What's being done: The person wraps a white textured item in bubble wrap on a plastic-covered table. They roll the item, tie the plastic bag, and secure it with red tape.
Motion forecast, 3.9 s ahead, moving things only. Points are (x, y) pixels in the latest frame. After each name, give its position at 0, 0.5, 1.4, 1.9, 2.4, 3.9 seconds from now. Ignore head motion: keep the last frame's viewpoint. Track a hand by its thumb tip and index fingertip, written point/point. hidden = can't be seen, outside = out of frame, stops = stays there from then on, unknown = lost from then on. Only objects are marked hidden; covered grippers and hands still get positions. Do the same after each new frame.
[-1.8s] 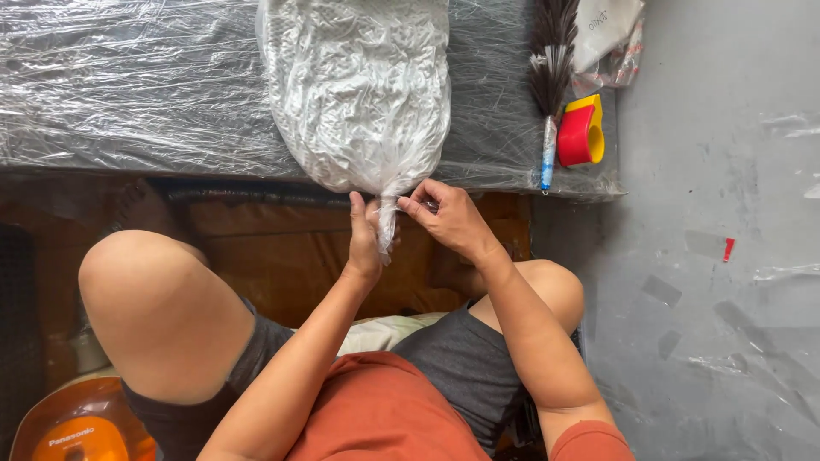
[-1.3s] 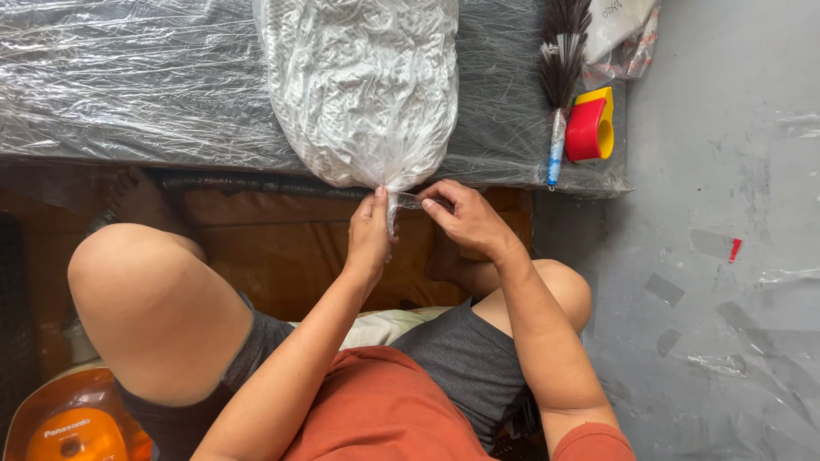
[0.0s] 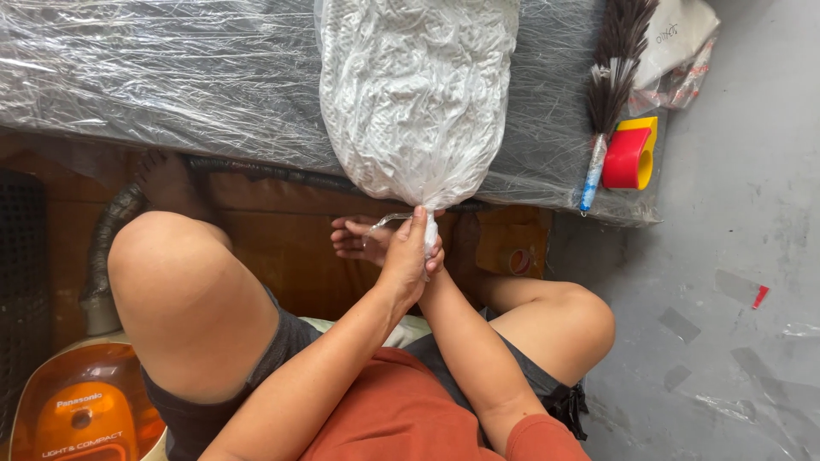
white textured pillow in clear plastic bag: (416, 90) (416, 88) (420, 94) (408, 96) (417, 95) (450, 51)
left hand: (420, 204)/(443, 214) (427, 204)/(425, 214) (437, 221)/(440, 224) (430, 220)/(437, 225) (435, 224)/(431, 217) (444, 209)/(434, 196)
right hand: (398, 226)/(392, 223) (405, 219)/(397, 204) (470, 216)/(462, 212) (360, 229)/(354, 240) (455, 225)/(453, 216) (497, 206)/(476, 211)

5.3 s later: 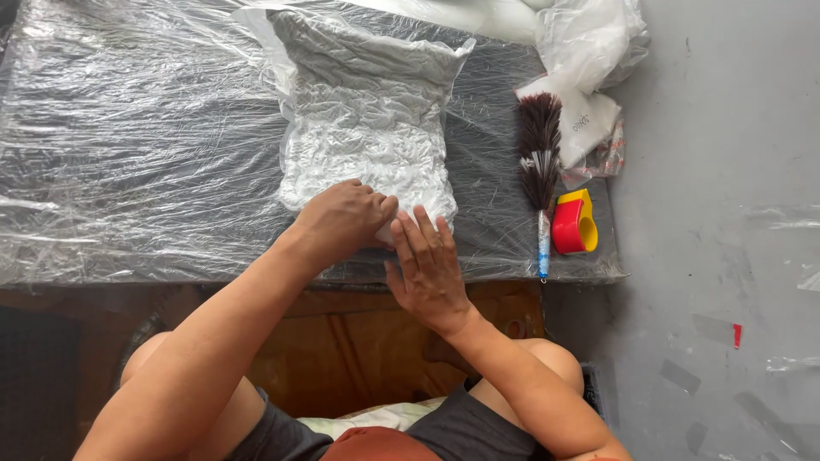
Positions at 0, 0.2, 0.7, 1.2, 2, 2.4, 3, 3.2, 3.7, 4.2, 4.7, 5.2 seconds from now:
white textured pillow in clear plastic bag: (368, 128) (363, 120) (364, 125) (366, 123) (364, 121) (368, 159) (365, 185) (367, 177) (369, 167) (371, 151) stops
left hand: (377, 244)/(377, 213) (381, 241)/(375, 204) (382, 238)/(364, 194) (369, 235)/(389, 172) (378, 217)/(379, 168) (390, 263)/(392, 212) (401, 293)/(381, 242) (401, 283)/(384, 225) (401, 251)/(377, 190) (401, 210)/(380, 165) (402, 181)/(374, 153) (407, 141)/(372, 138)
right hand: (390, 259)/(394, 225) (377, 234)/(384, 198) (376, 237)/(380, 193) (380, 215)/(381, 191) (386, 215)/(391, 157) (400, 252)/(403, 206) (407, 287)/(401, 232) (409, 281)/(397, 229) (410, 244)/(398, 211) (384, 196)/(398, 150) (391, 139)/(390, 149) (391, 120)/(400, 143)

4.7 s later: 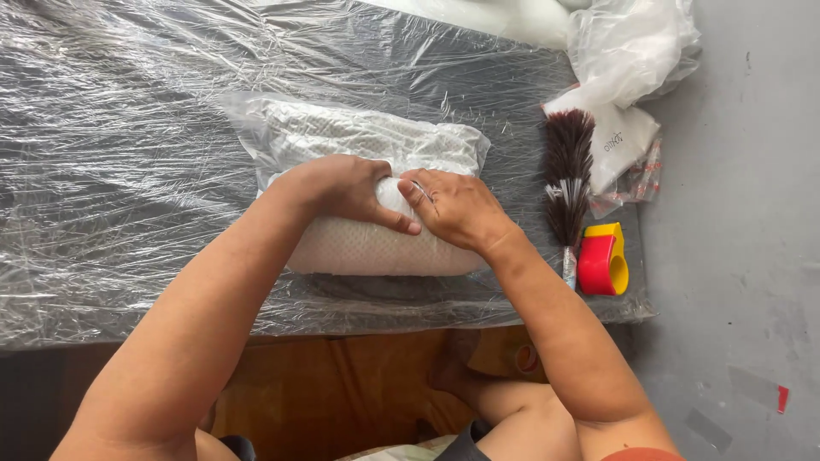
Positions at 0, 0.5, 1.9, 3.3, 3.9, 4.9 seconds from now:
white textured pillow in clear plastic bag: (374, 190) (382, 187) (389, 153) (385, 196) (393, 237) (407, 235)
left hand: (415, 234)/(381, 188) (421, 185)/(379, 173) (412, 87)/(375, 98) (420, 256)/(384, 146) (390, 316)/(388, 213) (407, 287)/(426, 253)
right hand: (403, 185)/(401, 187) (403, 156)/(413, 176) (400, 95)/(404, 117) (409, 171)/(423, 173) (393, 290)/(422, 223) (418, 303)/(441, 256)

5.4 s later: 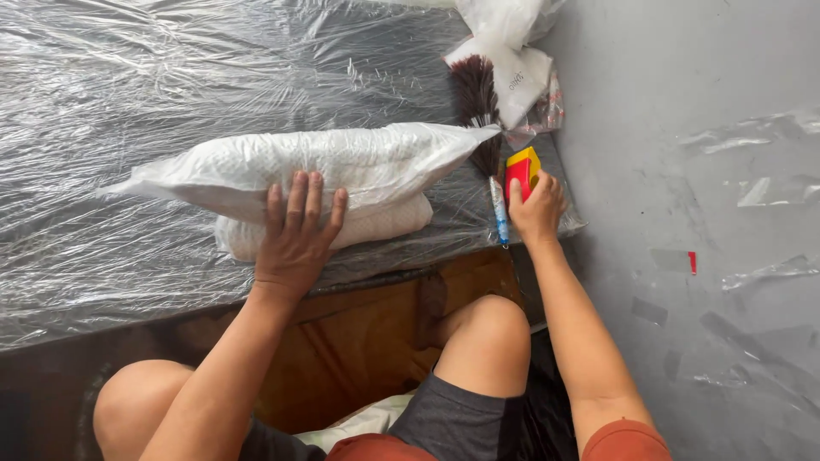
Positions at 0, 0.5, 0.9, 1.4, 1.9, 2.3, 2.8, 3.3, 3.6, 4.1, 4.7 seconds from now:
white textured pillow in clear plastic bag: (323, 182) (317, 179) (310, 182) (299, 182) (300, 182) (300, 178) (301, 178) (304, 177) (311, 179) (326, 207) (332, 220)
red and yellow tape dispenser: (521, 175) (535, 172) (510, 161) (365, 165) (361, 174) (363, 169) (359, 176) (367, 248) (377, 312) (380, 326) (373, 329)
left hand: (340, 221)/(343, 190) (327, 214)/(342, 189) (328, 214)/(341, 192) (327, 216)/(336, 192) (330, 214)/(336, 188) (324, 215)/(331, 182) (319, 212)/(325, 178) (316, 201)/(320, 169) (320, 203)/(327, 172) (338, 252)/(345, 220) (344, 273)/(347, 245)
right hand: (512, 182)/(536, 172) (527, 184)/(538, 196) (543, 181)/(522, 183) (364, 165)/(360, 168) (350, 172)/(349, 177) (354, 165)/(353, 172) (355, 183)/(352, 190) (368, 269)/(362, 276) (375, 337)/(373, 326) (382, 339)/(375, 346) (371, 341)/(365, 353)

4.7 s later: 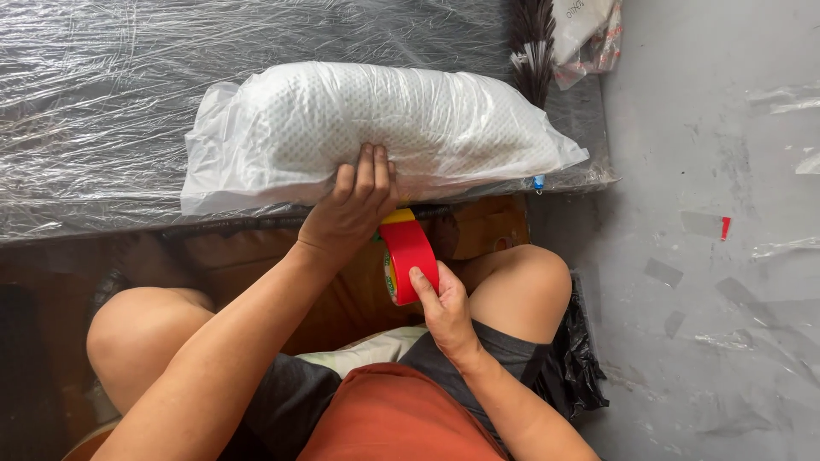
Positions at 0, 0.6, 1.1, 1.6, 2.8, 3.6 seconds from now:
white textured pillow in clear plastic bag: (378, 133) (376, 136) (380, 141) (381, 144) (369, 114) (367, 108)
red and yellow tape dispenser: (407, 257) (412, 251) (413, 252) (408, 253) (587, 140) (605, 140)
left hand: (385, 194)/(392, 163) (390, 186)/(390, 168) (382, 187)/(391, 171) (384, 191)/(391, 173) (390, 184)/(388, 136) (387, 174)/(387, 131)
right hand: (409, 267)/(402, 279) (411, 247)/(404, 255) (406, 246)/(402, 258) (403, 248)/(400, 259) (572, 152)/(585, 160) (431, 112)/(430, 54)

